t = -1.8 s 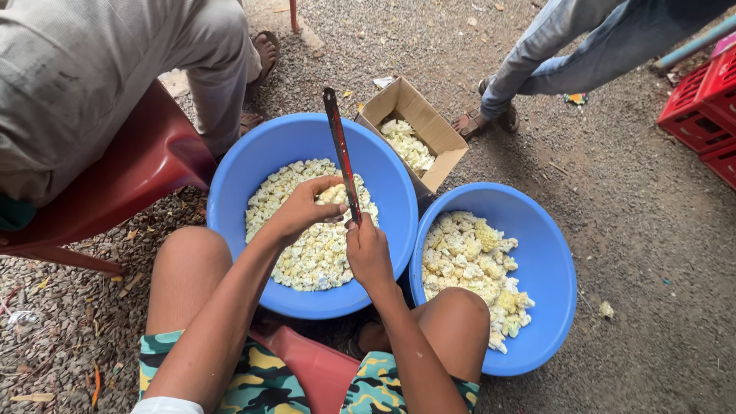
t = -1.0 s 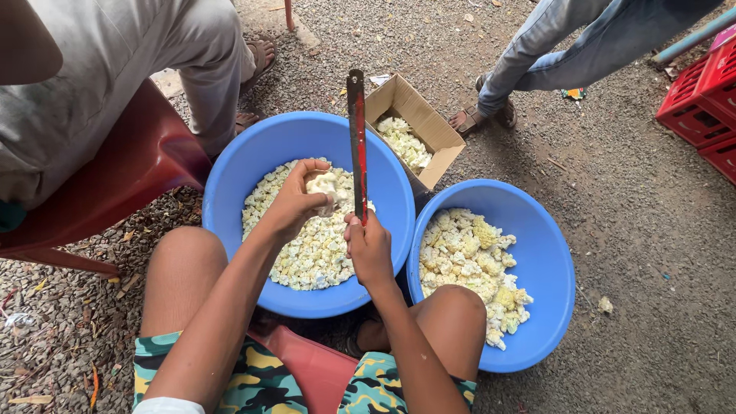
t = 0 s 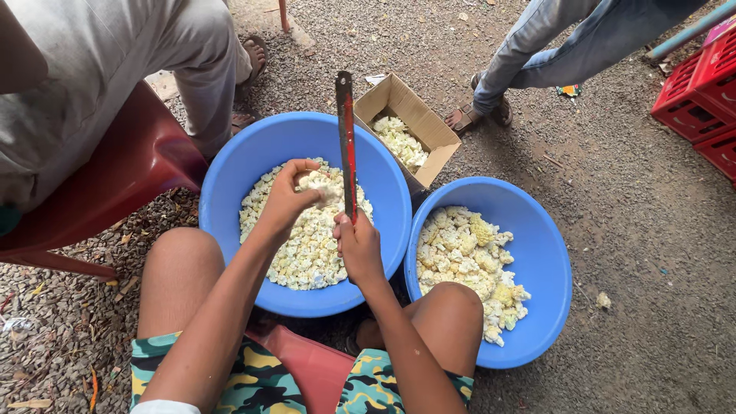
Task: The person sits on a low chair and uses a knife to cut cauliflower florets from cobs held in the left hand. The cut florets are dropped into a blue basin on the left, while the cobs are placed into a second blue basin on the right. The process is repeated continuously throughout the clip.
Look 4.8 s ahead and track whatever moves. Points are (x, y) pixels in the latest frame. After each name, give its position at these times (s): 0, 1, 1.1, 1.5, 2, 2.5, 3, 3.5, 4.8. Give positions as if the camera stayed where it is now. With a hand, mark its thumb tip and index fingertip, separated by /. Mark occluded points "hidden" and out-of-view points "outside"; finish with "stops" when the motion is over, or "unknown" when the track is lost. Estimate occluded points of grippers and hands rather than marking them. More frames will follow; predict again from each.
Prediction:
long red and black knife: (348, 163) (365, 171) (353, 167) (331, 186) (316, 184) (364, 161) (351, 180) (361, 165) (309, 174)
cauliflower floret: (316, 185) (317, 188) (320, 195) (316, 186) (313, 206) (282, 186) (307, 173) (333, 190) (324, 190)
left hand: (322, 191)/(317, 164) (324, 196)/(326, 167) (310, 172)/(324, 169) (301, 168)/(323, 166) (323, 165)/(334, 189) (229, 147)/(280, 164) (315, 172)/(313, 155) (332, 203)/(332, 179) (326, 202)/(331, 180)
right hand: (344, 216)/(336, 221) (357, 209)/(352, 215) (347, 215)/(340, 220) (321, 225)/(319, 235) (322, 210)/(318, 247) (365, 210)/(344, 207) (340, 216)/(341, 213) (335, 205)/(344, 189) (337, 218)/(338, 213)

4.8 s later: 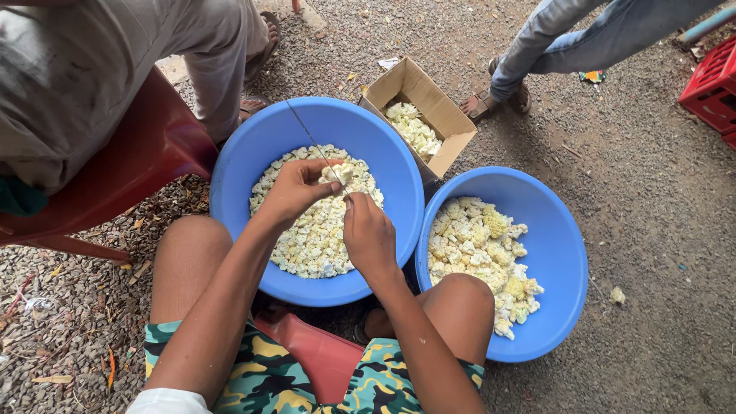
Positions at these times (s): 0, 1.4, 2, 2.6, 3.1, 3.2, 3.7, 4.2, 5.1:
long red and black knife: (322, 158) (340, 148) (328, 152) (350, 151) (363, 142) (348, 137) (337, 149) (348, 154) (467, 179)
cauliflower floret: (337, 175) (333, 178) (334, 181) (338, 183) (343, 181) (340, 179) (342, 184) (356, 186) hidden
left hand: (339, 187)/(344, 164) (336, 188)/(339, 160) (339, 189)/(349, 173) (339, 185)/(352, 169) (338, 182)/(344, 168) (340, 183)/(340, 172) (342, 192)/(349, 168) (359, 194)/(364, 175) (370, 213)/(378, 201)
right hand: (350, 204)/(351, 198) (343, 199)/(338, 203) (346, 206)/(342, 208) (345, 198)/(335, 206) (360, 197)/(351, 202) (353, 199)/(347, 203) (348, 202)/(347, 205) (365, 202)/(363, 206) (457, 217)/(445, 218)

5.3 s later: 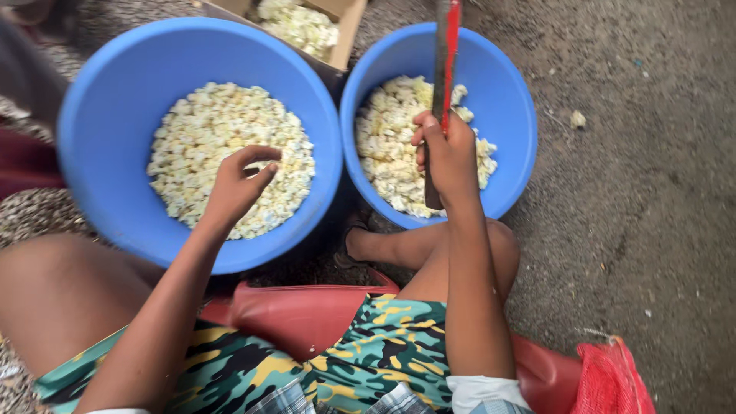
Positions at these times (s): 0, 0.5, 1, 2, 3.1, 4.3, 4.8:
long red and black knife: (443, 92) (496, 138) (466, 155) (469, 128) (231, 80) (241, 75) outside
small cauliflower floret: hidden hidden hidden (429, 153) (213, 108) (261, 123) (237, 94)
large cauliflower floret: hidden hidden hidden (366, 121) (197, 157) (236, 164) (231, 146)
left hand: (276, 167)/(278, 156) (356, 192)/(357, 185) (399, 199)/(406, 181) (360, 112)/(372, 106) (216, 118)/(212, 89) (253, 119)/(271, 115) (237, 100)/(250, 91)
right hand: (428, 119)/(417, 124) (471, 182)/(466, 179) (449, 182)/(447, 185) (444, 149)/(435, 153) (234, 126)/(238, 143) (261, 123)/(269, 161) (327, 20)/(358, 13)

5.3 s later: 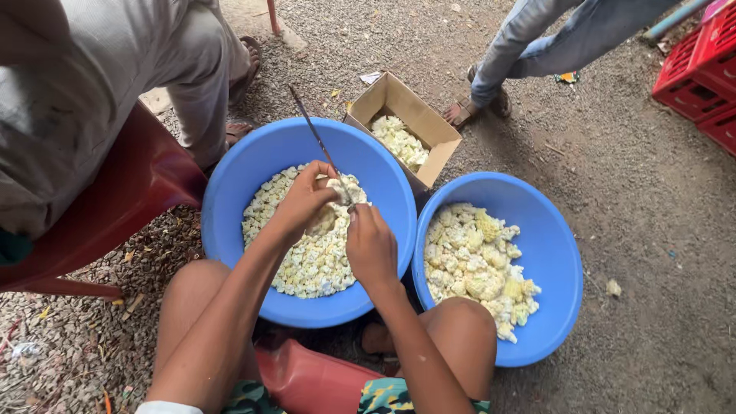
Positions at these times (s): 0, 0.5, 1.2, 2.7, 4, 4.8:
long red and black knife: (329, 160) (334, 164) (369, 168) (347, 162) (339, 171) (342, 182)
left hand: (336, 198)/(337, 177) (341, 195)/(338, 185) (344, 207)/(349, 193) (346, 203)/(352, 184) (343, 199)/(354, 193) (316, 170)/(313, 153)
right hand: (354, 217)/(355, 212) (355, 215)/(357, 216) (362, 205)/(356, 214) (360, 213)/(359, 218) (351, 219)/(349, 221) (322, 235)/(330, 211)

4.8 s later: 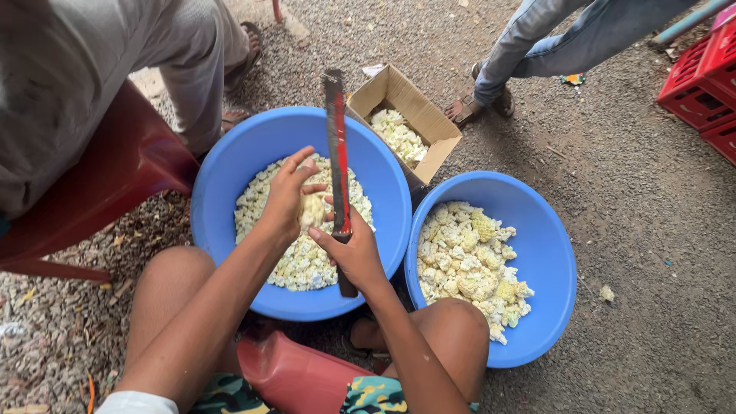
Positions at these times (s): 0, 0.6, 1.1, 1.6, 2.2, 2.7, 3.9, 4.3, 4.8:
long red and black knife: (340, 178) (358, 172) (328, 170) (327, 190) (328, 182) (486, 140) (369, 140) (360, 143) (355, 132)
large cauliflower floret: (313, 208) (327, 201) (323, 203) hidden hidden (285, 173) (330, 174) (310, 174) (331, 181)
left hand: (314, 165)/(312, 147) (322, 162)/(332, 150) (329, 166)/(336, 156) (338, 162)/(338, 185) (318, 146)/(308, 155) (276, 158)/(281, 145) (333, 184)/(328, 164) (307, 182)/(313, 157) (334, 190)/(334, 170)
right hand: (318, 231)/(328, 207) (340, 212)/(338, 213) (334, 213)/(328, 237) (339, 198)/(329, 242) (343, 186)/(323, 225) (441, 147)/(451, 155) (332, 189)/(347, 179) (331, 200)/(346, 166) (335, 189)/(347, 176)

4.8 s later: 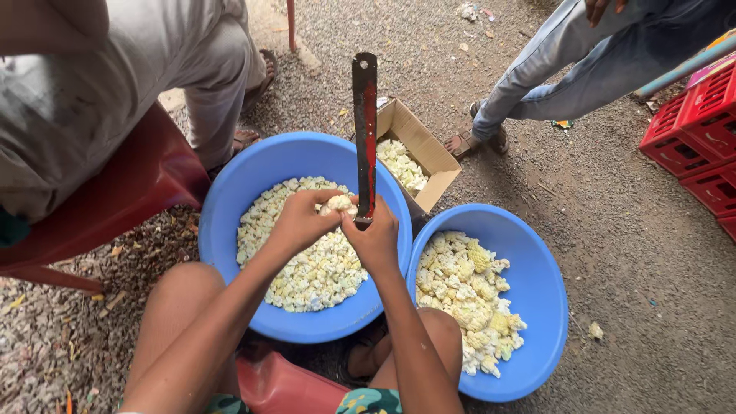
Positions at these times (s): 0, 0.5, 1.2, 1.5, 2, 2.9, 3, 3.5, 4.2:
long red and black knife: (366, 161) (355, 163) (315, 178) (304, 173) (353, 189) (329, 171) (329, 169) (345, 181) (356, 183)
large cauliflower floret: (339, 206) (315, 185) (315, 199) (318, 199) (329, 203) (325, 199) (326, 199) (327, 198) (332, 202)
left hand: (341, 214)/(342, 195) (318, 193)/(324, 182) (323, 204)/(330, 199) (321, 206)/(325, 208) (324, 207)/(340, 193) (334, 208)/(337, 182) (335, 209)/(339, 180) (331, 207)/(337, 184) (325, 209)/(337, 190)
right hand: (342, 213)/(355, 202) (347, 211)/(356, 204) (334, 226)/(331, 228) (335, 226)/(337, 225) (346, 212)/(336, 220) (338, 220)/(338, 223) (338, 221)/(336, 226) (339, 214)/(330, 226) (349, 208)/(338, 218)

